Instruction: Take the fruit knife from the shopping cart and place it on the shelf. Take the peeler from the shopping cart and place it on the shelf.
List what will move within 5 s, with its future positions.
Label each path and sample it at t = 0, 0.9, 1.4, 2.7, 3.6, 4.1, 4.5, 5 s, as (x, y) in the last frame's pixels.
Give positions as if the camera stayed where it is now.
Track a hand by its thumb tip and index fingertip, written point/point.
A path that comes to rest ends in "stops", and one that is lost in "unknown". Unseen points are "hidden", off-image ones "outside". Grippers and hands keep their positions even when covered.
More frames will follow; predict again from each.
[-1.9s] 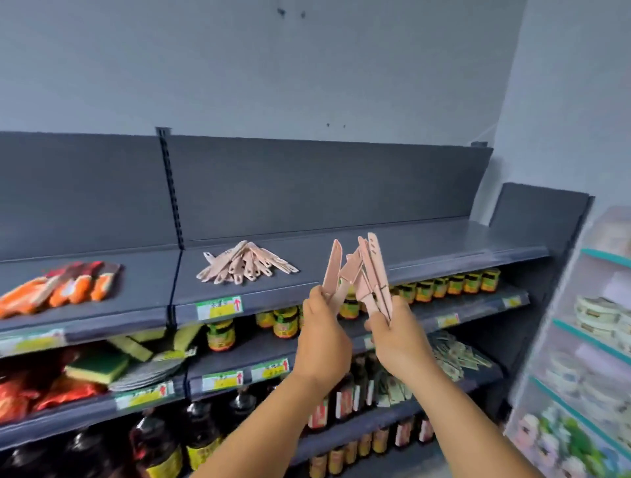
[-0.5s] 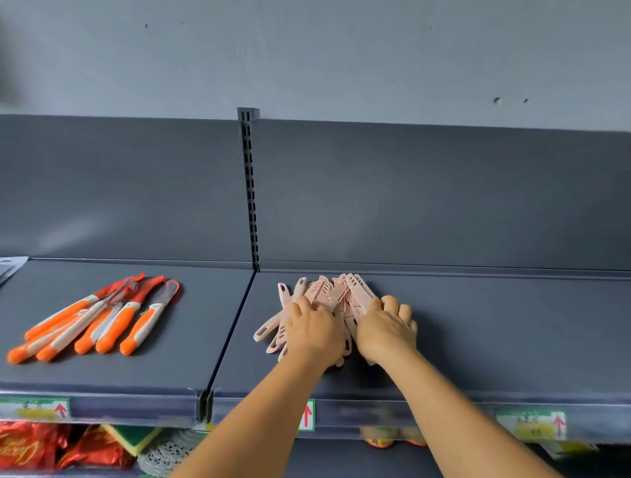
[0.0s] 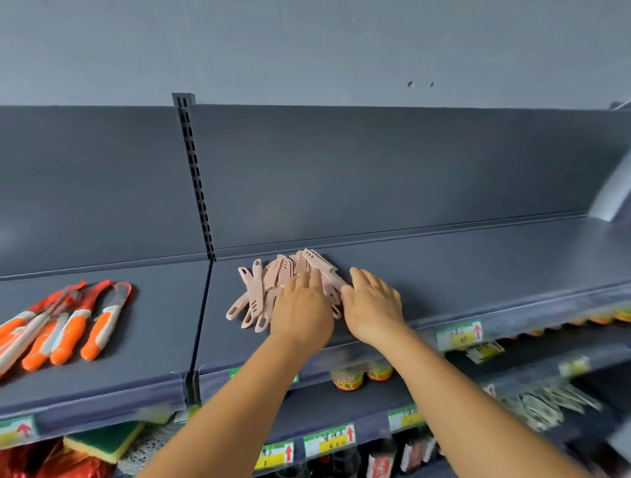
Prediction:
left hand: (322, 296)/(314, 260) outside unknown

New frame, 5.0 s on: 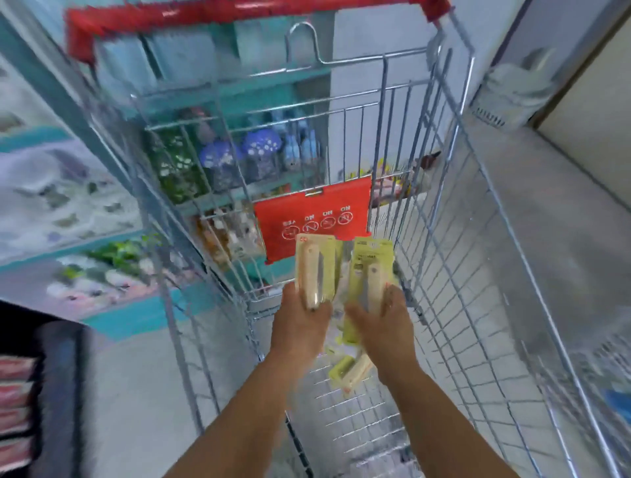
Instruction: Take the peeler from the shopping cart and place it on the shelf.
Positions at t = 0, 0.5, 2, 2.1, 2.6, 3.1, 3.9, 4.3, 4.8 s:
yellow and white peeler packs: (371, 281) (150, 325) hidden hidden hidden hidden hidden hidden hidden
left hand: (326, 299)/(312, 291) (28, 440)/outside unknown
right hand: (345, 301)/(367, 294) (114, 411)/(173, 314) unknown

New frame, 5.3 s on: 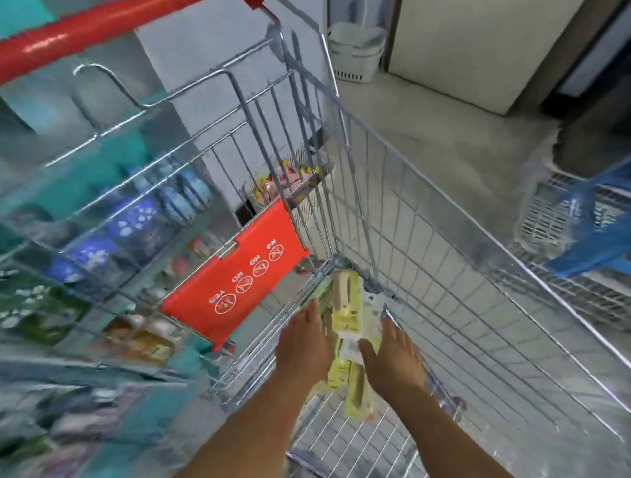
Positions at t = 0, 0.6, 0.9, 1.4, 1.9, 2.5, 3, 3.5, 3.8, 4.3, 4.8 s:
yellow packs of beige and green peelers: (346, 301) (347, 296) (332, 287) (336, 294) (336, 293) (334, 291) (319, 292) hidden hidden hidden hidden
white-backed peeler packs: (372, 315) (372, 315) (368, 322) (358, 312) (363, 311) (364, 307) (366, 301) hidden hidden hidden hidden
left hand: (333, 327)/(311, 292) (346, 307)/(330, 282) (319, 306)/(311, 295) (326, 310)/(314, 305) (330, 312)/(319, 307) (331, 310)/(325, 302) (321, 323)/(307, 307) unknown
right hand: (363, 335)/(387, 310) (357, 334)/(384, 312) (371, 335)/(371, 330) (345, 320)/(368, 319) (360, 322)/(372, 320) (363, 319)/(372, 312) (363, 315)/(368, 303) unknown

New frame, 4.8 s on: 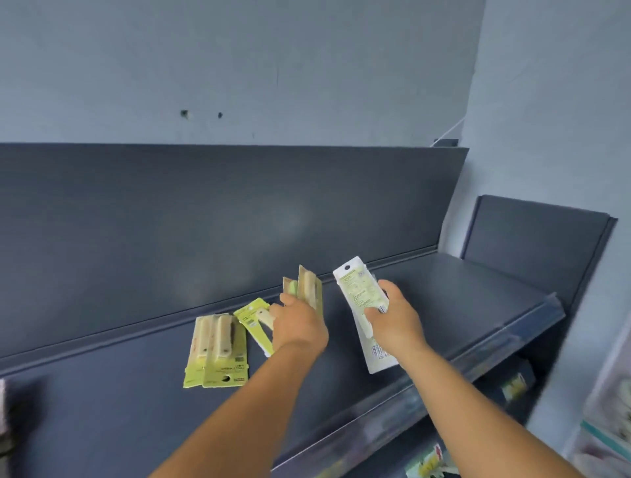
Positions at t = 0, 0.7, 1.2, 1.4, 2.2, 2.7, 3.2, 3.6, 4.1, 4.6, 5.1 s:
yellow packs of beige and green peelers: (305, 294) (313, 312) (305, 323) stops
white-backed peeler packs: (366, 310) (337, 316) (341, 304) stops
left hand: (309, 325)/(287, 302) (312, 328)/(293, 298) (436, 382)/(427, 334) outside/(518, 456) unknown
right hand: (374, 307)/(371, 285) (352, 300)/(352, 296) (466, 387)/(484, 356) outside unknown

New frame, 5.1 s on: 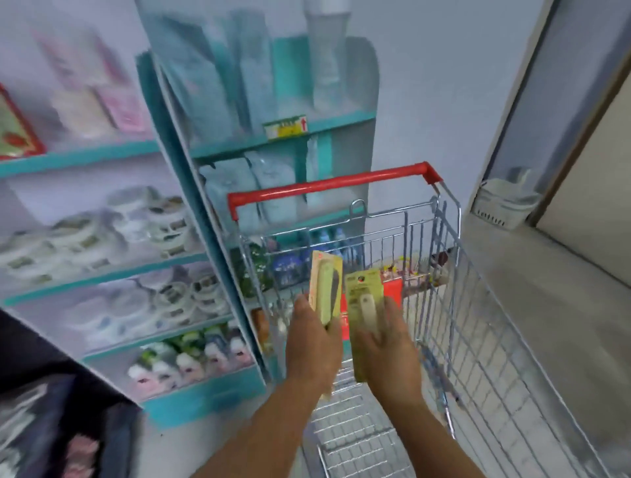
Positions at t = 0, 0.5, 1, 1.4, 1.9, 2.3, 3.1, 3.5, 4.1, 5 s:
yellow packs of green peelers: (325, 296) outside hidden hidden hidden hidden hidden hidden hidden hidden
yellow pack with cream peeler: (366, 313) outside hidden hidden hidden hidden hidden hidden hidden hidden
left hand: (332, 310)/(314, 299) outside unknown
right hand: (357, 319)/(373, 301) outside/(0, 259) unknown

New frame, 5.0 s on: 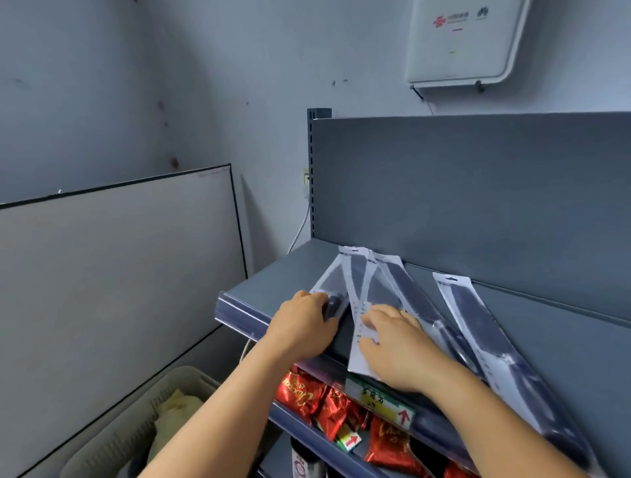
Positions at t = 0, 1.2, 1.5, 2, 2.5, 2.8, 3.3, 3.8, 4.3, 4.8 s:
packaged black kitchen knife: (333, 286) (292, 284) stops
packaged black kitchen knife: (357, 278) (341, 288) (354, 291) (338, 290) (329, 298) stops
packaged black kitchen knife: (379, 306) (369, 308) (396, 316) (375, 320) (370, 321) (364, 308) (363, 306) (365, 319) stops
packaged black kitchen knife: (426, 310) (426, 310) (426, 310) (426, 310) (426, 310) (426, 310) (426, 310) (445, 324) (435, 324) (426, 317)
packaged black kitchen knife: (508, 365) (508, 365) (508, 365) (508, 365) (508, 365) (508, 365) (508, 365) (509, 351) (531, 367) (528, 366)
left hand: (332, 315)/(325, 313) (350, 331)/(344, 340) (376, 358)/(374, 326) (358, 354)/(364, 308) (305, 342)/(333, 303) (297, 342)/(329, 302) (353, 372)/(366, 323) (521, 429)/(497, 353) (487, 402)/(473, 371) (484, 379)/(465, 365)
right hand: (364, 329)/(360, 311) (379, 328)/(377, 303) (405, 342)/(405, 317) (386, 343)/(387, 313) (379, 348)/(369, 342) (353, 331)/(366, 313) (364, 326)/(367, 310) (560, 429)/(545, 361) (552, 410)/(588, 397) (581, 396)/(595, 400)

